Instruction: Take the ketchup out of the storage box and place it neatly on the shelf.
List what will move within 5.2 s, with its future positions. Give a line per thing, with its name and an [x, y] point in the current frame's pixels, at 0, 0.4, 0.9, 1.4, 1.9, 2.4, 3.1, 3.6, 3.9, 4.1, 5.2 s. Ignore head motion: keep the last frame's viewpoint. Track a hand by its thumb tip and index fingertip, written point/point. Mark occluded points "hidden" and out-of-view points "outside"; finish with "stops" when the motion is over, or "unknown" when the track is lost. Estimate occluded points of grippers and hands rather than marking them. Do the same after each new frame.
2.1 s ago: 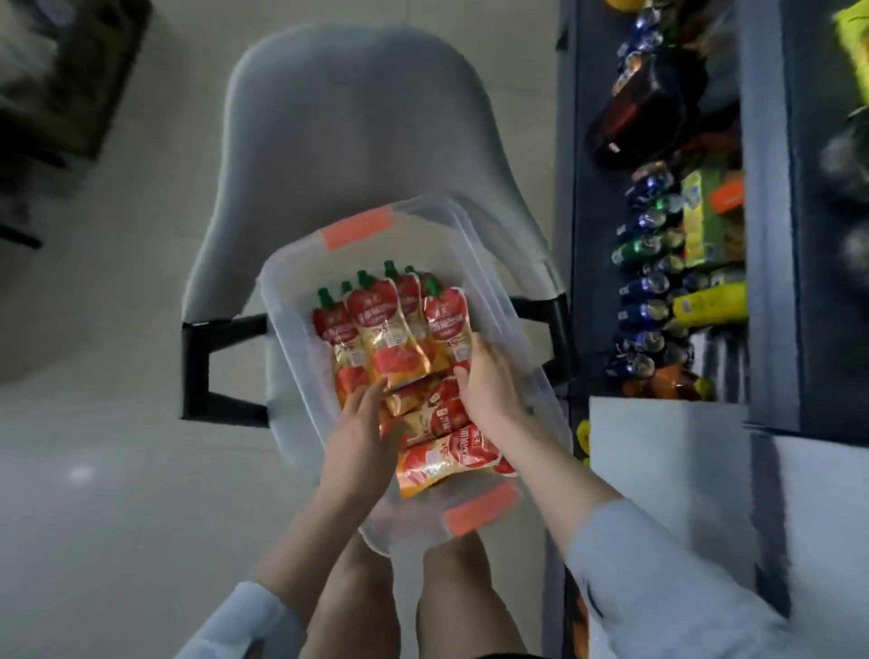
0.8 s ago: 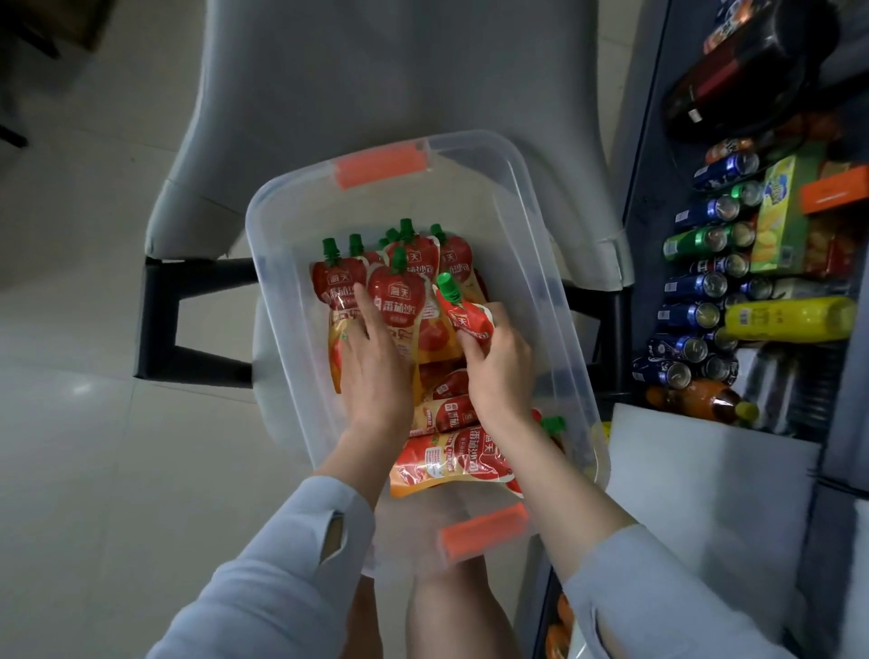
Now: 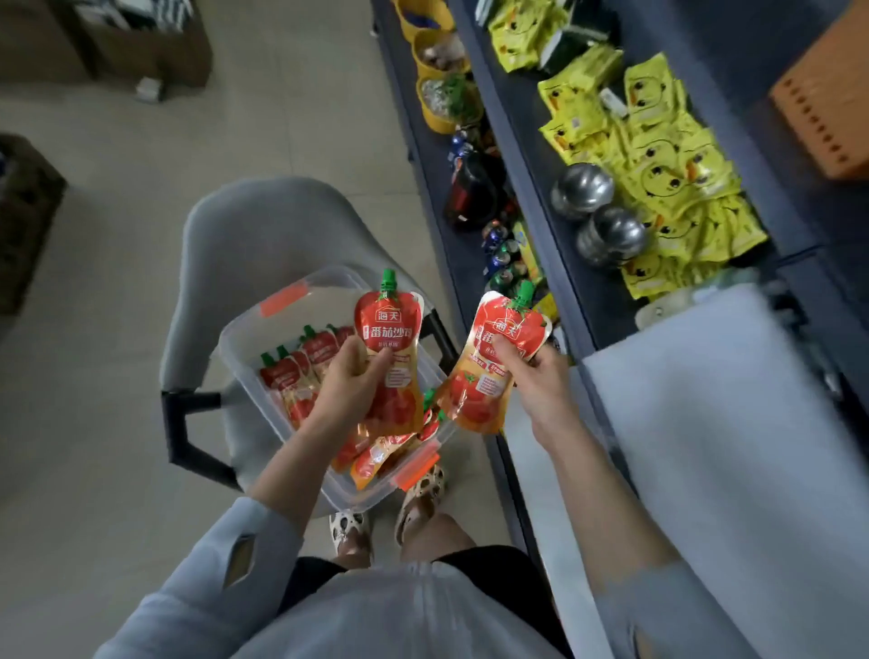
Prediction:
red ketchup pouch with green cap: [492, 361] [754, 431] outside outside outside outside stops
red ketchup pouch with green cap: [390, 360] [629, 358] outside outside outside outside outside outside outside outside hidden
left hand: [390, 345]/[384, 343] [617, 348]/[617, 349] outside outside outside outside outside outside outside outside [407, 434]/[400, 405]
right hand: [491, 340]/[493, 343] [779, 398]/[790, 393] outside outside outside outside outside outside outside outside [464, 435]/[470, 409]

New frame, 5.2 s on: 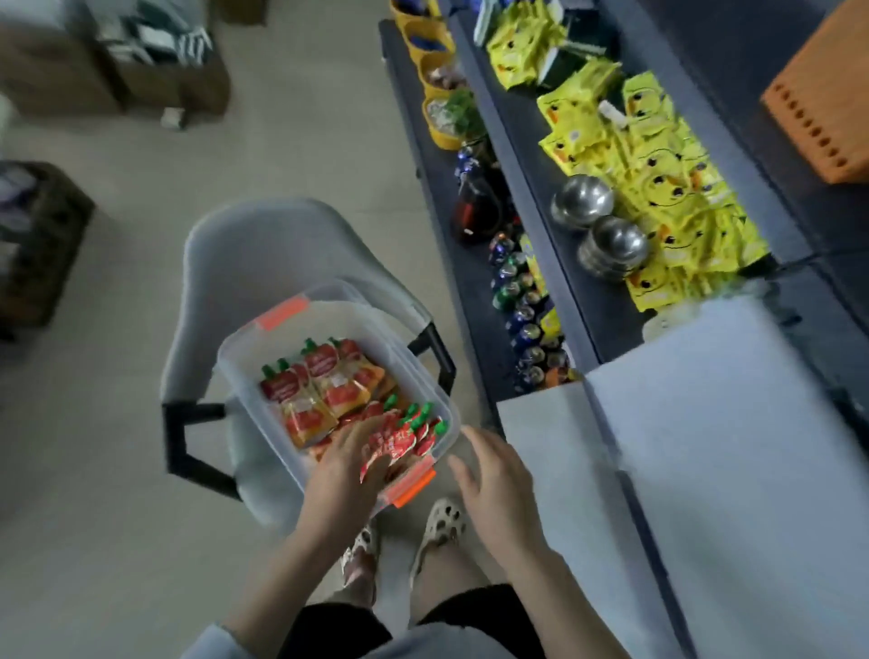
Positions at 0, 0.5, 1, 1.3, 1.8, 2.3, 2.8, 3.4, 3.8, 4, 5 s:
red ketchup pouch with green cap: [334, 379] [334, 379] [345, 367] [345, 368] [364, 371] [488, 390] outside outside outside outside outside
red ketchup pouch with green cap: [297, 404] [297, 404] [291, 390] [312, 382] [320, 398] [390, 371] [693, 404] outside outside outside outside
left hand: [392, 451]/[387, 421] [326, 417]/[299, 386] [322, 409]/[282, 379] [327, 401]/[285, 379] [324, 379]/[308, 381] [390, 354]/[389, 350] [714, 401]/[711, 387] outside outside outside outside
right hand: [451, 454]/[459, 426] [328, 378]/[342, 343] [361, 387]/[363, 360] [355, 386]/[359, 363] [343, 357]/[357, 363] [492, 359]/[495, 355] outside outside outside outside outside

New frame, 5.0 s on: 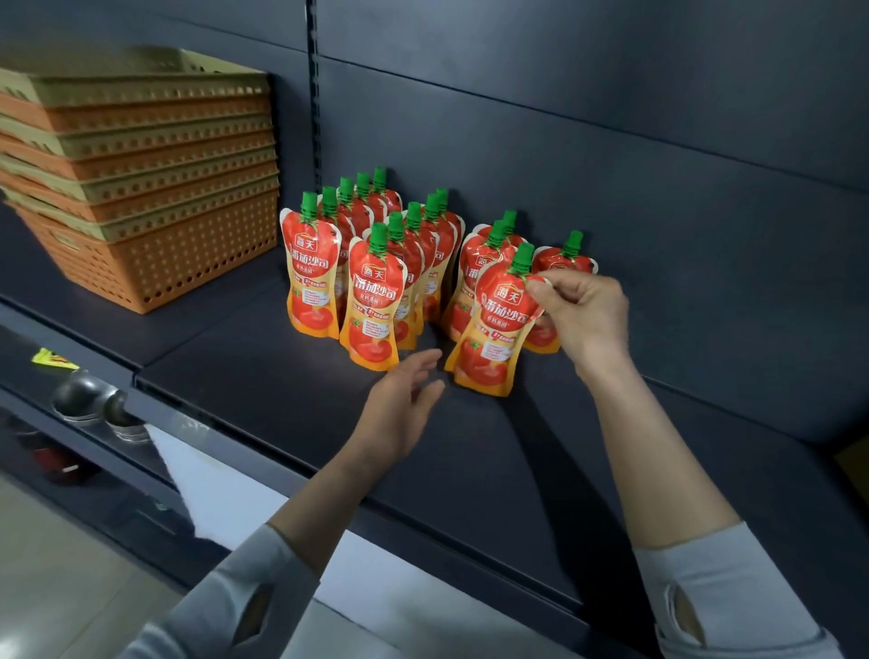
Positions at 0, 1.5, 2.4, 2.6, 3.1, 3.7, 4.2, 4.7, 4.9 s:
red ketchup pouch with green cap: [496, 327] [466, 279] stops
left hand: [439, 384]/[437, 349] [331, 422]/[340, 387] outside outside outside outside outside outside outside
right hand: [530, 279]/[524, 283] [447, 361]/[450, 342] outside outside outside outside outside outside [23, 655]/[61, 616]

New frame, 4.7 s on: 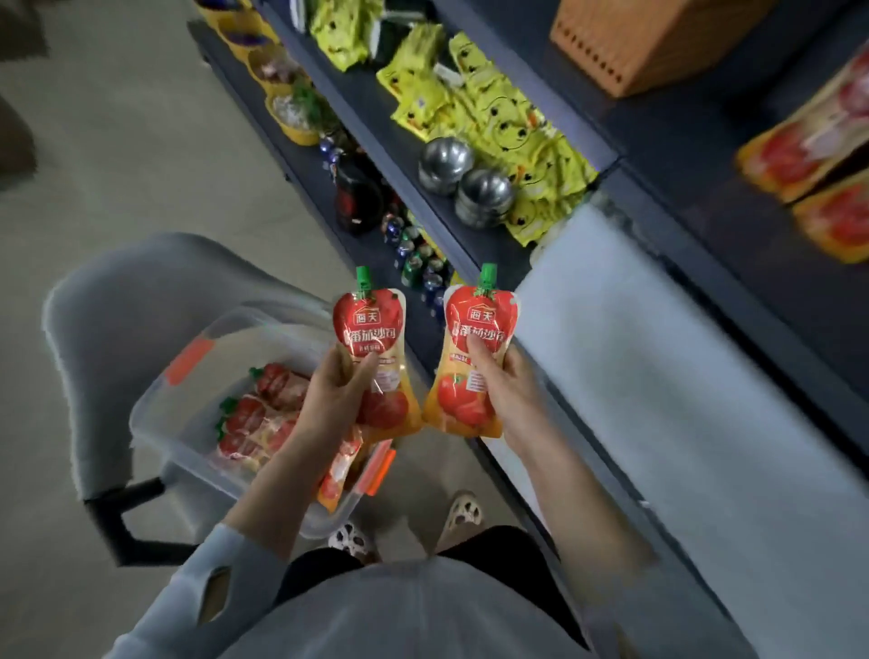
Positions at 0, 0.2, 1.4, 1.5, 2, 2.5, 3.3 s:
red ketchup pouch with green cap: [471, 359] [608, 369] outside outside outside outside hidden
red ketchup pouch with green cap: [376, 361] [471, 342] outside outside outside outside outside
left hand: [377, 357]/[376, 353] [468, 335]/[469, 332] outside outside outside outside outside
right hand: [468, 334]/[466, 334] [580, 333]/[581, 322] outside outside outside outside outside

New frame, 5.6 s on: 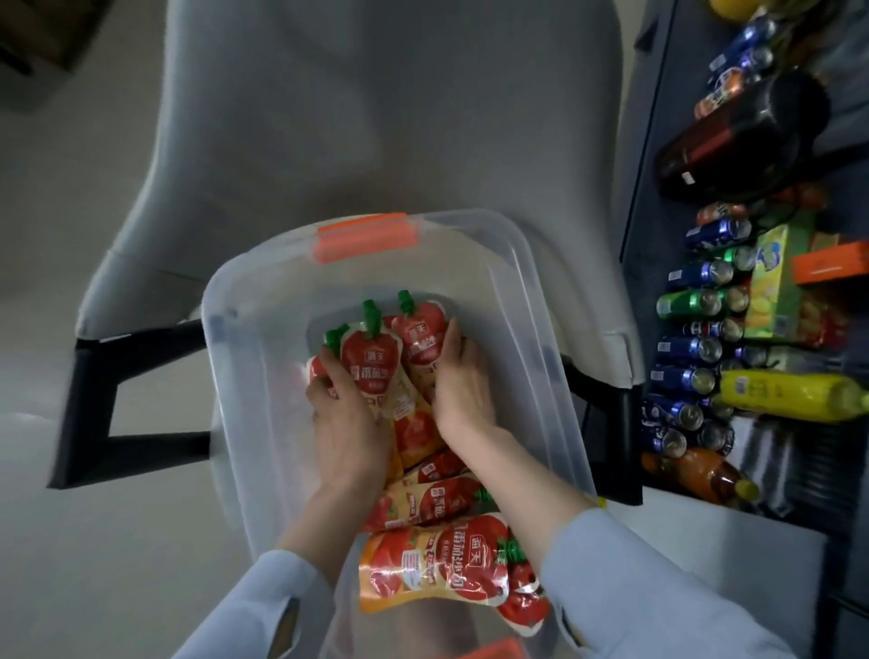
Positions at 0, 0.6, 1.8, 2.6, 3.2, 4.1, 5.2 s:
red ketchup pouch with green cap: [424, 348] [474, 379] hidden hidden hidden hidden hidden
red ketchup pouch with green cap: [379, 385] [386, 432] hidden hidden hidden hidden hidden
left hand: [386, 403]/[322, 342] [408, 445]/[370, 407] unknown
right hand: [447, 373]/[460, 320] [450, 382]/[472, 379] unknown

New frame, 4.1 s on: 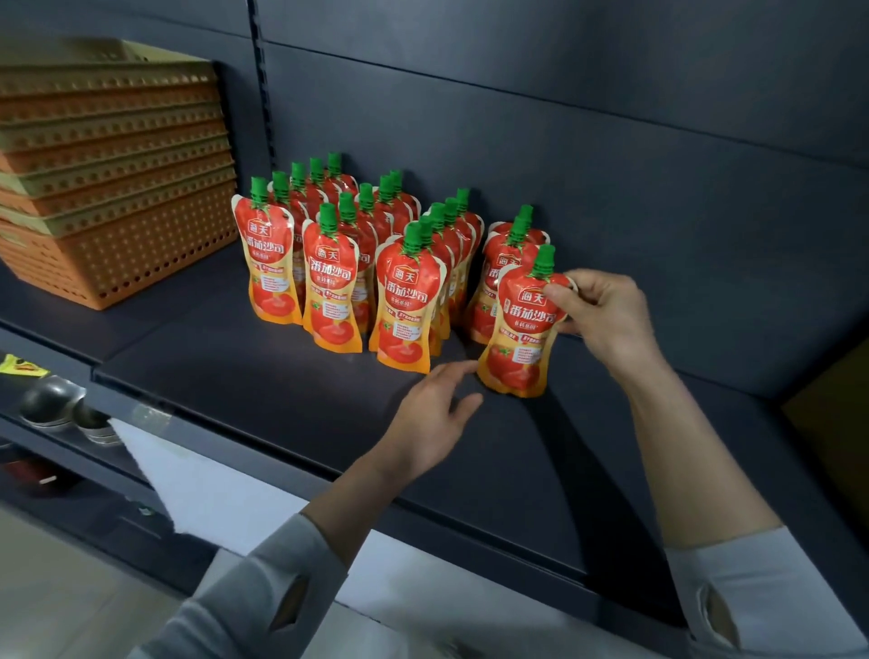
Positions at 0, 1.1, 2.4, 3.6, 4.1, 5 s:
red ketchup pouch with green cap: [524, 329] [495, 299] hidden hidden hidden hidden
left hand: [477, 391]/[477, 355] [481, 380]/[468, 336] outside outside outside outside
right hand: [545, 284]/[541, 294] [511, 265]/[513, 258] outside outside outside outside

